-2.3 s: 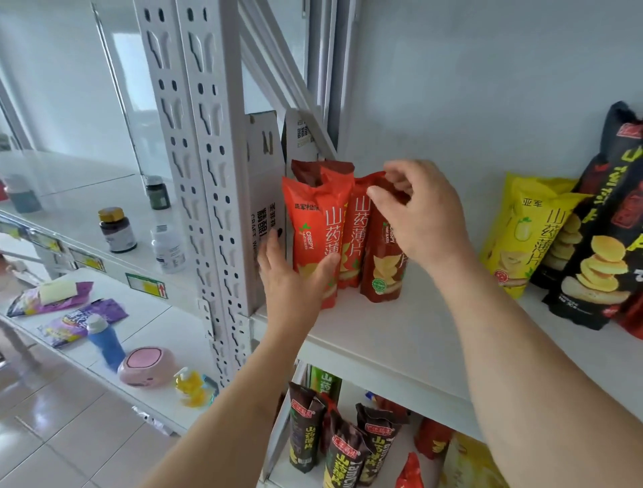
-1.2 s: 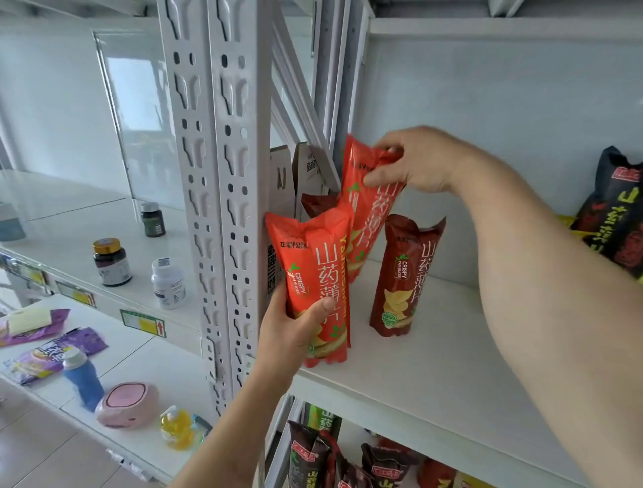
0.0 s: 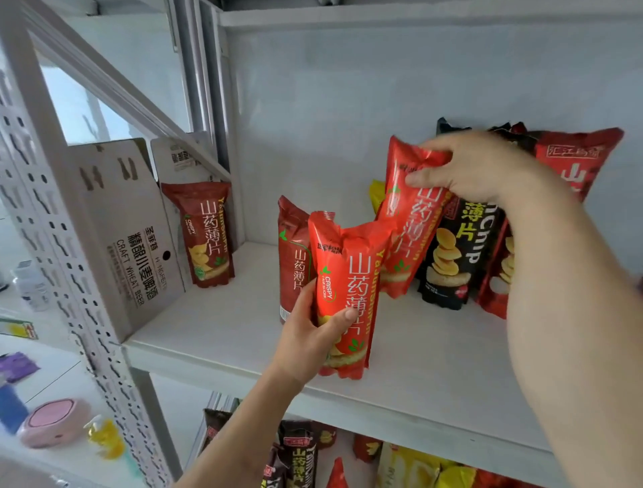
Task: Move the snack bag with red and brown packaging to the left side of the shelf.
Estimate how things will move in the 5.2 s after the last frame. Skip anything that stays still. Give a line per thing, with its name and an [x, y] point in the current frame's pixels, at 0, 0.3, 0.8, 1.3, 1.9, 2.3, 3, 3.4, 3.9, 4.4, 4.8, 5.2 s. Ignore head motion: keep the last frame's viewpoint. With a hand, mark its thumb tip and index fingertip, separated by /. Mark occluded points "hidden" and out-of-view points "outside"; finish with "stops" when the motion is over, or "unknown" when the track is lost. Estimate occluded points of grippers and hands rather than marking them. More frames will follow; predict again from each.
bright red yam chip bag: [346, 295] [336, 289] [320, 282] [316, 278] [338, 271] [339, 269] [340, 246] [348, 239] [351, 233] stops
bright red yam chip bag: [410, 216] [385, 270] [380, 270] [362, 262] [359, 219] [346, 209] [347, 193] [353, 188] [360, 183] stops
left hand: [358, 314]/[335, 282] [353, 305]/[329, 278] [332, 301]/[311, 272] [328, 298]/[309, 268] [346, 288]/[337, 267] [334, 274]/[335, 252] [338, 247]/[340, 237] [347, 236]/[348, 230] [350, 234]/[344, 234] [348, 237]/[354, 236] [347, 246]/[344, 250] [300, 279]/[303, 275]
right hand: [402, 180]/[406, 159] [371, 238]/[373, 209] [390, 247]/[426, 216] [351, 286]/[350, 275] [336, 301]/[357, 264] [319, 322]/[365, 288] [331, 286]/[352, 263] [342, 278]/[351, 265] [349, 269]/[356, 282] [350, 265]/[361, 278] [350, 272]/[357, 282] [325, 271]/[327, 269]

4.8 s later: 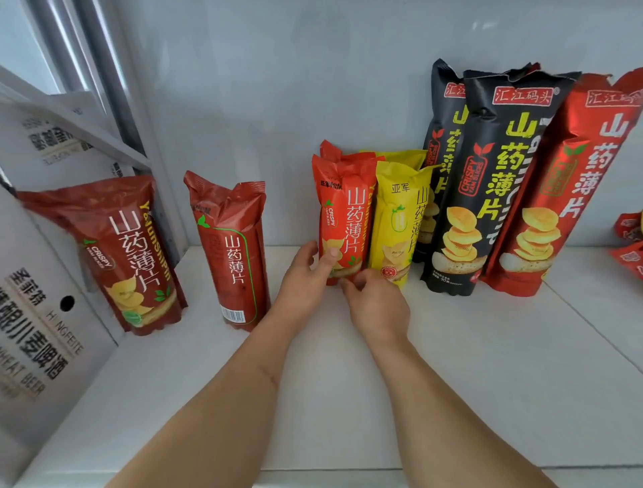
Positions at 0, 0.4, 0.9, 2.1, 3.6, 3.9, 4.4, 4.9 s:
brown yam chip bag: [233, 252] [233, 252] [240, 253] [267, 252] [254, 306] [245, 297] [253, 286] [270, 251]
brown yam chip bag: [123, 255] [123, 255] [120, 246] [177, 274] [216, 237] [205, 233] [211, 220] [252, 180]
left hand: [342, 244]/[329, 245] [290, 303]/[290, 294] [151, 275]/[95, 273] [183, 295]/[157, 268] [216, 267]/[220, 255] [178, 267]/[220, 250] [239, 308]/[224, 241] [259, 256]/[256, 221]
right hand: [345, 275]/[354, 284] [322, 285]/[320, 279] [215, 307]/[273, 260] [282, 272]/[283, 252] [224, 354]/[259, 308] [198, 360]/[257, 291] [246, 345]/[265, 306] [264, 299]/[286, 269]

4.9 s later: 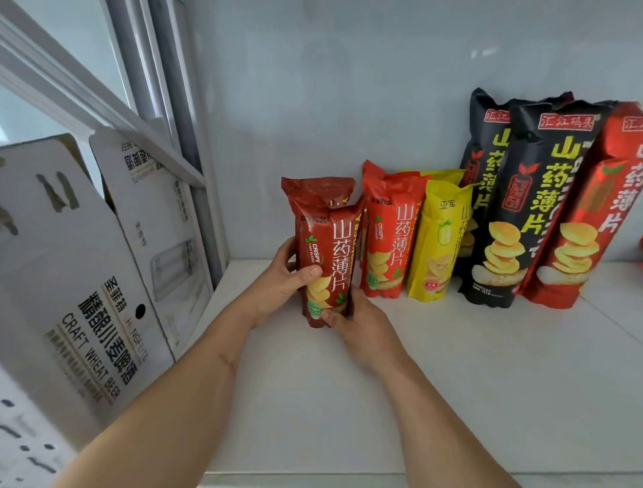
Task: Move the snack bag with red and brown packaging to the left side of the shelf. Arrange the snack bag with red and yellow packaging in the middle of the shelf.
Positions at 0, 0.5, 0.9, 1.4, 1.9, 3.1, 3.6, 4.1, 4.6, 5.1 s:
brown yam chip bag: [329, 262] [326, 244] [332, 239] stops
brown yam chip bag: [316, 196] [319, 181] [327, 178] [329, 177] [329, 177] hidden hidden hidden hidden hidden
small red snack pouch: hidden hidden hidden outside outside outside [631, 317] [635, 292] [638, 290] outside
left hand: [327, 266]/[308, 234] [324, 246]/[312, 224] [329, 244]/[316, 226] [326, 295]/[316, 278] [535, 386]/[526, 382] outside outside outside outside outside
right hand: [320, 308]/[336, 280] [320, 286]/[335, 270] [323, 279]/[344, 257] [364, 309]/[369, 304] [625, 387]/[613, 382] outside outside outside outside outside

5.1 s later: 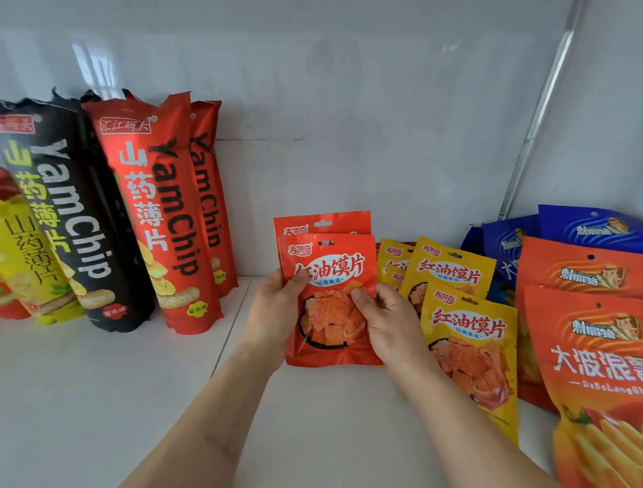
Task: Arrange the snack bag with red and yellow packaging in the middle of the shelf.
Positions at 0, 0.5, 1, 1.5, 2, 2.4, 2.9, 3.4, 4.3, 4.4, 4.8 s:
small red snack pouch: [331, 300] [295, 285] [280, 280] [272, 289] [253, 297] stops
small red snack pouch: [321, 227] [287, 217] [274, 221] [269, 241] [261, 245] stops
small yellow snack pouch: [470, 357] [470, 357] [470, 357] [470, 357] [453, 353] [445, 336] [438, 335] [401, 335] [322, 314] [320, 311] [324, 317]
small yellow snack pouch: [447, 274] [447, 274] [447, 274] [447, 274] [447, 274] [440, 268] [437, 257] [399, 249] [314, 238] [309, 236] [327, 236]
small yellow snack pouch: [395, 277] [395, 277] [395, 277] [395, 277] [393, 324] [395, 305] [391, 331] [400, 323] [416, 311] [428, 310] [389, 322]
small yellow snack pouch: [394, 256] [394, 256] [394, 256] [394, 256] [394, 256] [394, 256] [394, 256] [394, 256] [394, 256] [394, 256] [390, 276]
left hand: [308, 266]/[316, 265] [259, 275]/[256, 272] [254, 294]/[252, 300] [276, 304]/[271, 307] [381, 291]/[366, 282] [398, 291]/[391, 292] [407, 277]/[395, 277] [376, 289]/[388, 288] [291, 269]/[293, 271] [289, 273]/[297, 273] [315, 269]/[305, 278]
right hand: [355, 284]/[354, 298] [302, 271]/[298, 283] [287, 268]/[286, 277] [306, 274]/[315, 268] [468, 338]/[489, 326] [456, 316]/[485, 305] [464, 300]/[484, 290] [429, 285]/[434, 295] [429, 294]/[432, 281] [442, 291]/[446, 284] [401, 299]/[399, 291]

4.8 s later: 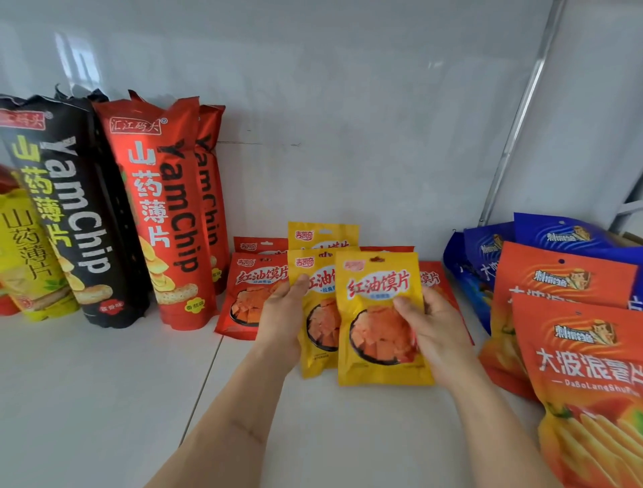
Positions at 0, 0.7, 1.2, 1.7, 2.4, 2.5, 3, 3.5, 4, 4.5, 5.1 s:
small red snack pouch: [440, 287] [440, 287] [440, 287] [440, 287] [440, 287] [440, 287] [440, 287] [440, 287] [440, 287] [413, 306] [419, 308]
small red snack pouch: [388, 251] [388, 251] [388, 251] [388, 251] [388, 251] [388, 251] [388, 251] [388, 251] [388, 251] [388, 251] [402, 260]
small yellow snack pouch: [318, 314] [294, 254] [287, 255] [297, 251] [309, 247] [308, 246] [321, 259] [319, 263] [320, 267] stops
small yellow snack pouch: [323, 237] [295, 231] [290, 230] [299, 224] [313, 216] [316, 214] [329, 239] [318, 245] [323, 254] [335, 255] [316, 252]
small yellow snack pouch: [381, 317] [322, 324] [319, 322] [309, 274] [314, 266] [314, 265] [326, 273] [324, 274] [336, 275] [329, 275] [320, 275]
small yellow snack pouch: [374, 282] [373, 310] [408, 289] [345, 342] [342, 342] [342, 341] [345, 336] [335, 331] [337, 331] [342, 330] [348, 330]
left hand: [312, 268]/[300, 277] [281, 266]/[282, 268] [277, 265]/[280, 265] [287, 265]/[292, 265] [331, 274]/[308, 258] [317, 275]/[308, 262] [327, 286]/[325, 280] [320, 275]/[307, 279] [317, 286]/[300, 260] [336, 265]/[321, 242] [387, 243]/[367, 234]
right hand: [392, 297]/[390, 289] [372, 295]/[402, 280] [426, 274]/[429, 275] [351, 327]/[358, 322] [345, 328]/[356, 328] [347, 326]/[359, 326] [353, 308]/[356, 305] [348, 305]/[355, 306] [347, 304]/[361, 303] [425, 293]/[437, 289] [410, 291]/[429, 292]

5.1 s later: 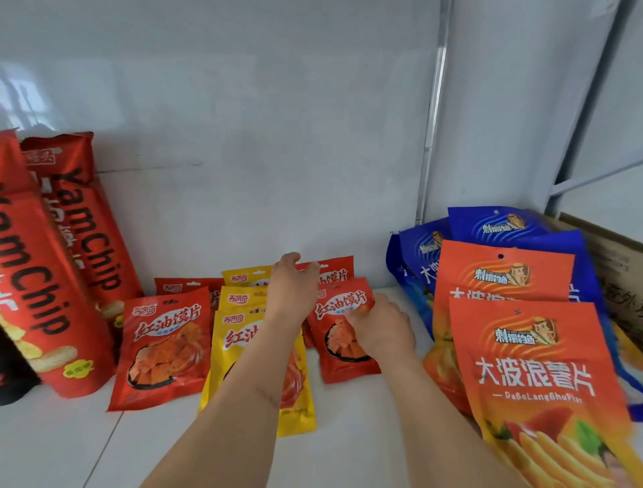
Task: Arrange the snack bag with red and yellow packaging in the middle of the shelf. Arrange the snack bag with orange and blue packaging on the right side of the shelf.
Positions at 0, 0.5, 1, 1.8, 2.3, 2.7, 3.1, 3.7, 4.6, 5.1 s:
small red snack pouch: [347, 330] [349, 331] [344, 332] [373, 313] [331, 331] [262, 355] [173, 400] [186, 392] [155, 383] [155, 383]
small red snack pouch: [328, 277] [322, 277] [324, 276] [329, 272] [301, 262] [235, 270] [140, 316] [165, 320] [171, 318] [171, 318]
small yellow snack pouch: [251, 362] [251, 362] [251, 362] [251, 362] [251, 362] [251, 362] [251, 362] [251, 362] [272, 380] [298, 386]
left hand: [314, 259]/[296, 250] [297, 259]/[283, 251] [295, 258]/[284, 252] [311, 239]/[331, 260] [287, 272]/[294, 270] [209, 281]/[220, 281] [111, 337]/[121, 338] [127, 353]/[132, 341] [217, 383]/[212, 377] [449, 390]/[427, 363]
right hand: [349, 306]/[372, 302] [346, 306]/[364, 296] [342, 310]/[353, 304] [375, 296]/[375, 287] [334, 291]/[335, 296] [278, 317]/[278, 327] [185, 362]/[193, 362] [186, 366]/[211, 373] [308, 387]/[311, 379] [601, 432]/outside

